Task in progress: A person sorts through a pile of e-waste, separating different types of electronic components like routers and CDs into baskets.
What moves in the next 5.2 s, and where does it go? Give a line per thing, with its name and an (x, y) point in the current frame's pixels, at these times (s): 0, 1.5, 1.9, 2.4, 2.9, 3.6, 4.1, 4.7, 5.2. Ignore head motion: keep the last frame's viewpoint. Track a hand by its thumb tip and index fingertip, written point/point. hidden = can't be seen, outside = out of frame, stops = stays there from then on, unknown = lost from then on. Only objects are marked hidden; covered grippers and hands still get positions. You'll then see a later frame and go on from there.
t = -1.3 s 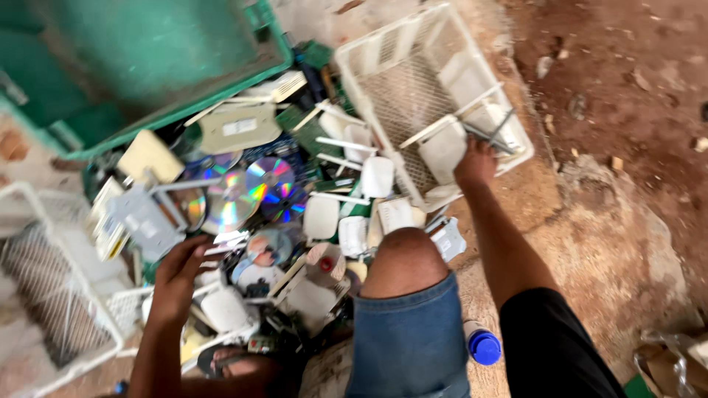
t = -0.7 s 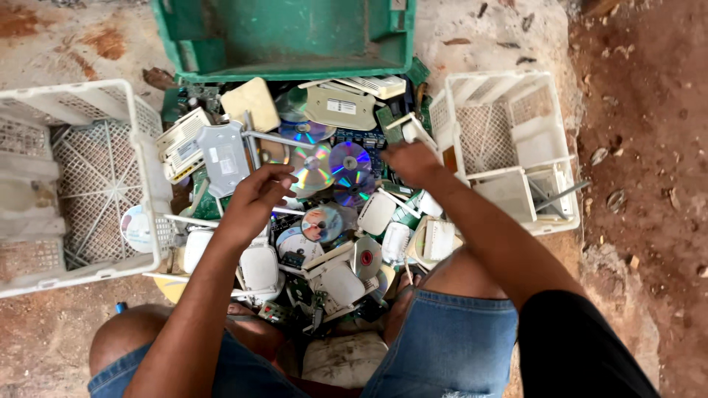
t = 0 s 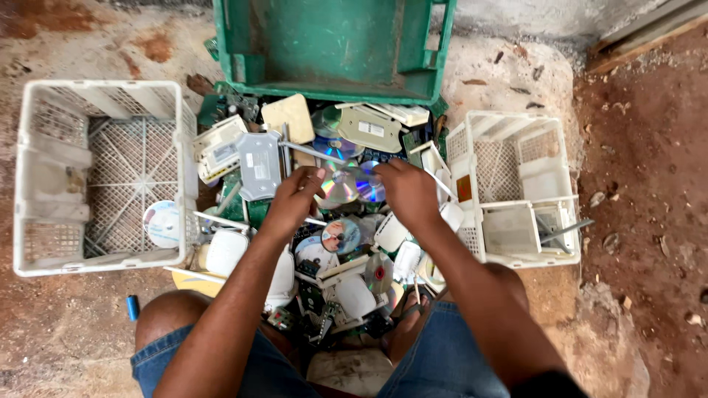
blue-labelled disc with purple underside: (371, 181) (364, 181) (370, 194) (396, 210) (363, 181) (141, 222) (176, 222) (185, 226) (170, 229)
left hand: (318, 170)/(324, 174) (341, 191)/(336, 189) (340, 184)/(347, 185) (356, 207)/(367, 212) (333, 196)/(331, 188) (118, 239)/(121, 232) (154, 223)/(155, 218) (172, 222)/(168, 210) (147, 186)/(138, 169)
right hand: (381, 182)/(375, 180) (385, 184)/(388, 176) (396, 181)/(393, 185) (399, 193)/(408, 187) (389, 195)/(395, 191) (357, 214)/(352, 207) (358, 218)/(354, 212) (359, 217)/(354, 211) (353, 212)/(356, 195)

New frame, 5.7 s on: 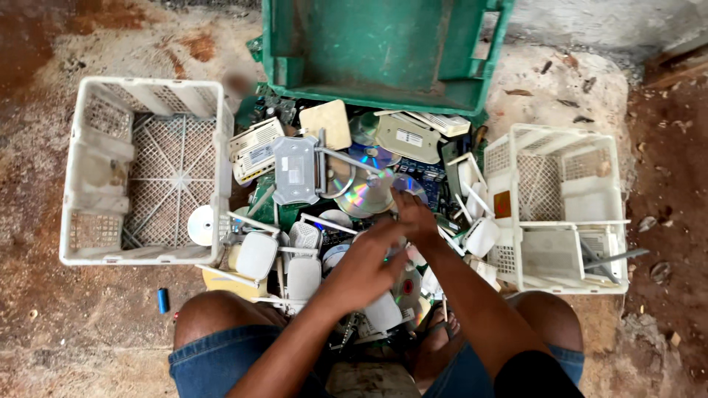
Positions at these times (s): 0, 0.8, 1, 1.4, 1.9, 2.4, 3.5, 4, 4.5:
white-labelled DVD: (407, 192) (393, 197) (395, 196) (389, 174) (376, 215) (296, 167) (202, 220) stops
left hand: (401, 248)/(416, 227) (366, 194)/(366, 198) (364, 193)/(367, 200) (362, 187)/(357, 175) (360, 186)/(350, 185) (263, 187)/(256, 179) (190, 212)/(183, 204) (311, 183)/(313, 160) (423, 260)/(424, 257)
right hand: (401, 210)/(393, 186) (420, 190)/(419, 196) (424, 193)/(422, 201) (415, 186)/(424, 160) (416, 225)/(406, 234) (414, 209)/(414, 198) (387, 215)/(384, 196) (382, 210)/(373, 192) (381, 213)/(377, 203)

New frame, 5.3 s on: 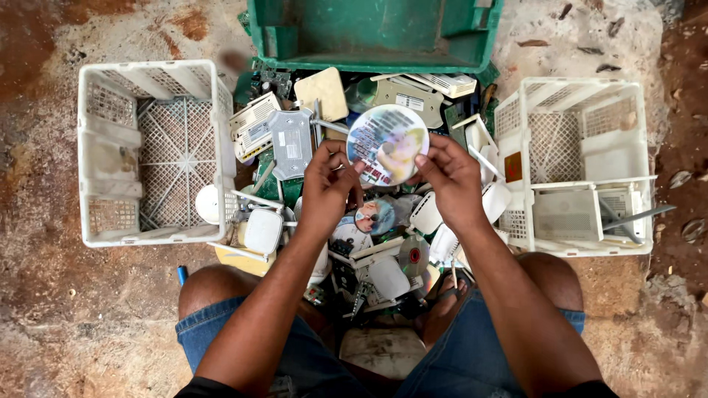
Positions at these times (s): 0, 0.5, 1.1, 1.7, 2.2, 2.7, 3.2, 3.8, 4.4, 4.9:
disc with picture and track list label: (387, 145) (395, 169) (388, 142) (303, 107) (168, 184) (219, 199) (214, 201) (206, 203) stops
red and blue motherboard driver disc: hidden hidden hidden (359, 156) (359, 156) (359, 156) (359, 156) (373, 163) (393, 165) (381, 147)
left hand: (360, 163)/(352, 161) (357, 162)/(359, 167) (371, 169)/(365, 164) (280, 138)/(276, 133) (156, 198)/(158, 190) (217, 198)/(200, 195) (202, 173)/(182, 143) (364, 202)/(362, 186) (362, 174)/(370, 158) (354, 164)/(358, 157)
right hand: (419, 158)/(422, 136) (428, 151)/(424, 171) (423, 149)/(428, 120) (410, 156)/(404, 137) (393, 165)/(383, 163) (398, 166)/(387, 168) (378, 182)/(377, 158) (375, 183)/(381, 171) (430, 169)/(411, 164) (416, 155)/(405, 147)

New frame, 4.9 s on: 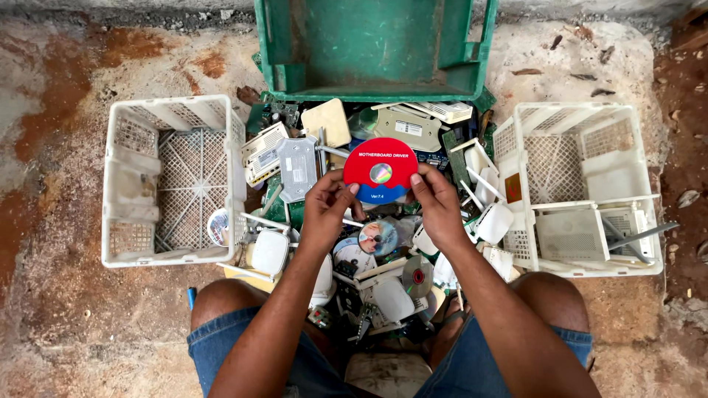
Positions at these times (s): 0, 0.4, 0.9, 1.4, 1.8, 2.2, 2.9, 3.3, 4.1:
red and blue motherboard driver disc: (381, 171) (386, 195) (378, 170) (376, 169) (377, 203) (379, 175) (338, 154) (179, 194) (233, 231)
left hand: (357, 188)/(361, 182) (358, 192)/(359, 193) (355, 188)/(350, 182) (354, 188)/(349, 176) (353, 189)/(348, 195) (371, 199)/(364, 187) (311, 176)/(307, 175) (157, 213)/(151, 201) (219, 223)/(210, 215)
right hand: (415, 179)/(405, 172) (413, 180)/(406, 185) (410, 182)/(414, 158) (410, 183)/(416, 155) (411, 187)/(414, 200) (413, 186)/(420, 167) (411, 184)/(411, 168) (386, 208)/(380, 202) (382, 222)/(375, 209)

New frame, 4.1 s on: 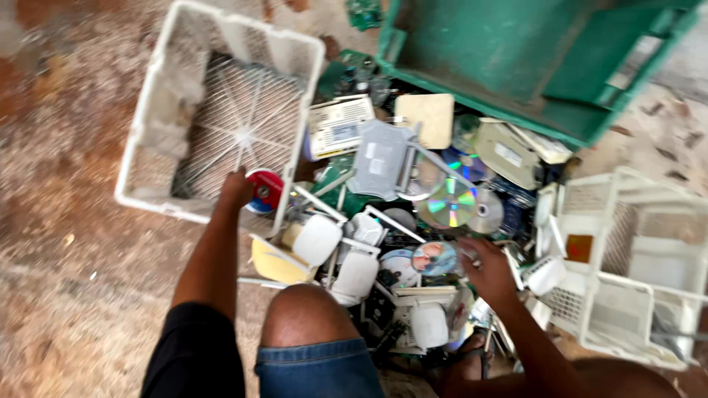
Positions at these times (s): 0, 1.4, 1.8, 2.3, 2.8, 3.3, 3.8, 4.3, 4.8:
blue and white floral-patterned disc: (451, 201) (494, 211) (502, 211) (506, 213) (515, 251) (507, 215) (535, 211) (540, 233) (558, 211)
left hand: (254, 181)/(245, 167) (512, 246)/(510, 228) (521, 254)/(515, 241) (520, 246)/(516, 237) (541, 281)/(540, 264) (520, 252)/(516, 238) (531, 248)/(533, 236) (536, 245)/(539, 242) (545, 252)/(539, 245)
right hand: (462, 252)/(460, 235) (567, 256)/(559, 236) (589, 249)/(583, 224) (585, 257)/(584, 237) (616, 259)/(612, 235) (567, 256)/(574, 230) (591, 253)/(604, 233) (599, 255)/(600, 249) (600, 248)/(598, 230)

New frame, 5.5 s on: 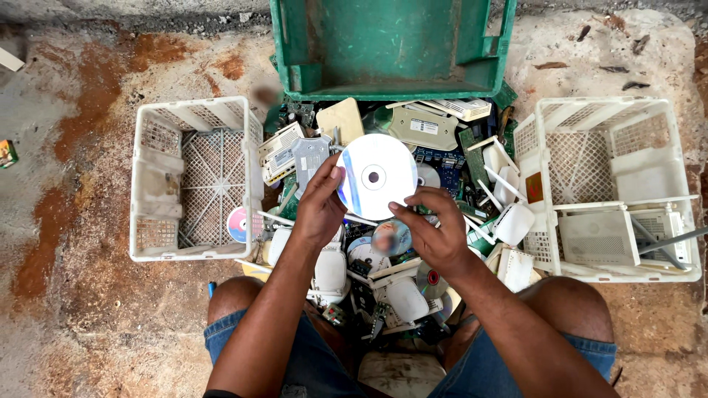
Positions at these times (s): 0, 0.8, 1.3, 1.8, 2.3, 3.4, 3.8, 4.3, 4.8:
blue and white floral-patterned disc: (375, 177) (315, 221) (210, 217) (245, 221) (240, 225) stops
red and blue motherboard driver disc: (427, 179) (427, 179) (427, 179) (427, 179) (427, 179) (395, 196) (391, 191) (397, 201) (397, 188)
left hand: (332, 170)/(349, 155) (273, 225)/(274, 212) (190, 224)/(194, 221) (226, 222)/(228, 218) (244, 201)/(247, 182) (376, 197)/(376, 189) (374, 197)/(369, 181) (371, 193)/(374, 192) (377, 199)/(374, 198)
right hand: (407, 208)/(393, 206) (360, 217)/(357, 207) (400, 225)/(403, 209) (466, 265)/(467, 249) (419, 237)/(415, 217) (415, 205)/(415, 182) (416, 201)/(416, 179) (421, 193)/(419, 192) (422, 191)/(422, 172)

